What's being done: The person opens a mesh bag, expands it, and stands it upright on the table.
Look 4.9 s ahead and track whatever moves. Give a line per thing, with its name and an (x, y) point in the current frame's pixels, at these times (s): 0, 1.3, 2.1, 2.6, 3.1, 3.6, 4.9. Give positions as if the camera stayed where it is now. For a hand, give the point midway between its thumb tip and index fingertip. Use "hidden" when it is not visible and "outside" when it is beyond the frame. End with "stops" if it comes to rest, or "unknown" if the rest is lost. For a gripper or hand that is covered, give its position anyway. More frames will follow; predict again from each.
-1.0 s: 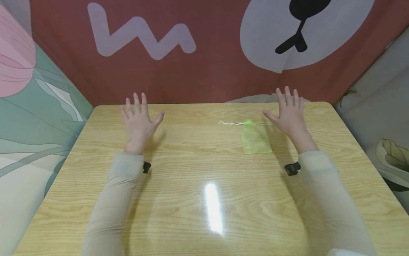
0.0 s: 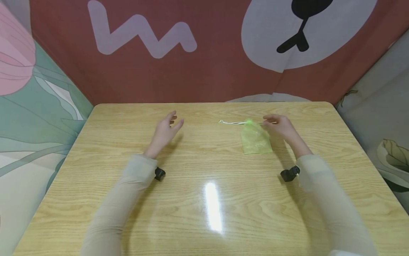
yellow-green mesh drawstring bag: (255, 138) (249, 134) (232, 137) (224, 137) (223, 137) (223, 136) (220, 139)
left hand: (181, 115) (214, 126) (222, 125) (218, 124) (218, 124) (217, 121) (220, 119)
right hand: (265, 120) (256, 121) (238, 123) (237, 116) (228, 118) stops

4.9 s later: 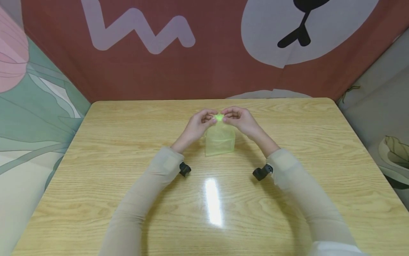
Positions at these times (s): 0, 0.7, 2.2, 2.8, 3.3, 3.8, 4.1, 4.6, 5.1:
left hand: (219, 117) (218, 118) (217, 118) (214, 119) (212, 119) (214, 121) stops
right hand: (224, 116) (224, 118) (223, 118) (224, 117) (228, 117) (229, 118) stops

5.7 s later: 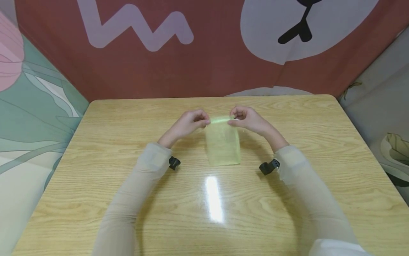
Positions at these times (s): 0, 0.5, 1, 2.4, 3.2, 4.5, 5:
yellow-green mesh drawstring bag: (223, 142) (220, 139) (218, 138) (217, 134) (217, 127) (212, 116) (216, 112)
left hand: (211, 122) (211, 120) (209, 119) (206, 111) (205, 112) (204, 115) (208, 117)
right hand: (232, 121) (231, 119) (231, 115) (231, 111) (231, 110) (226, 118) (229, 114)

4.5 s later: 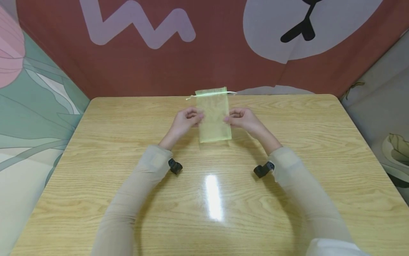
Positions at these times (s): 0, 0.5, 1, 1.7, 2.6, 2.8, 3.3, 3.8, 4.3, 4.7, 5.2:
yellow-green mesh drawstring bag: (213, 115) (217, 111) (215, 117) (214, 113) (215, 111) (215, 111) (214, 116) (214, 120) stops
left hand: (205, 114) (209, 116) (205, 112) (205, 110) (206, 110) (206, 110) (202, 106) (204, 105) (204, 107) (204, 105) (206, 103)
right hand: (227, 117) (230, 112) (226, 114) (227, 111) (230, 106) (228, 108) (229, 108) (228, 110) (225, 110) (223, 110) (221, 111)

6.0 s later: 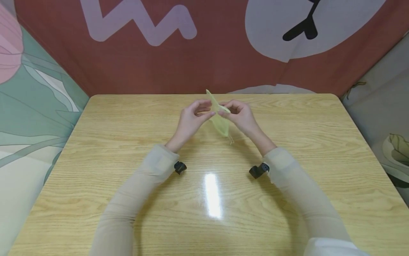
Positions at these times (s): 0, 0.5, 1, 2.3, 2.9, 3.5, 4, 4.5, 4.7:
yellow-green mesh drawstring bag: (219, 118) (218, 125) (219, 127) (217, 123) (216, 120) (217, 116) stops
right hand: (222, 111) (218, 110) (221, 108) (221, 110) (226, 107) stops

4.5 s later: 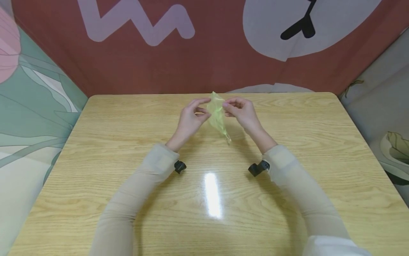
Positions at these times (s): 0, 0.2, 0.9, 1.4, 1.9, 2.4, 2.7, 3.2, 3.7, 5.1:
yellow-green mesh drawstring bag: (217, 114) (216, 113) (214, 115) (215, 113) (216, 112) (213, 111) (214, 109) (215, 107) (212, 106) (212, 100)

